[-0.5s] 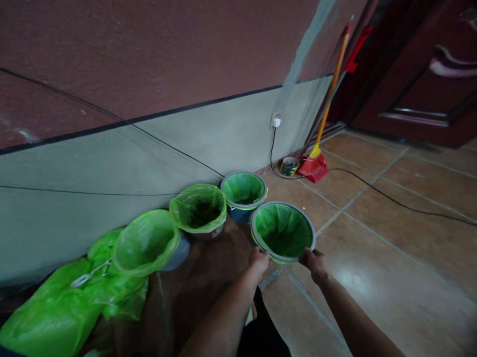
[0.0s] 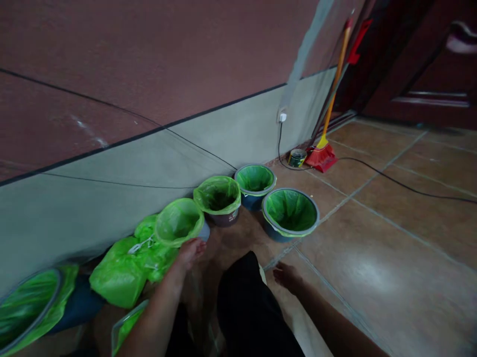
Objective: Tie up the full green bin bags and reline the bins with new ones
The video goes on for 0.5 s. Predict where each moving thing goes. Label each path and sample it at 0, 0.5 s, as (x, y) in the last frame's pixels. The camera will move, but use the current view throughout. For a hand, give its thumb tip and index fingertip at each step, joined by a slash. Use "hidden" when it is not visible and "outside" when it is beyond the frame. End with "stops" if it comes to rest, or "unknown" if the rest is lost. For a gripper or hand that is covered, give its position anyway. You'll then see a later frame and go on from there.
left hand: (202, 240)/(203, 240) outside

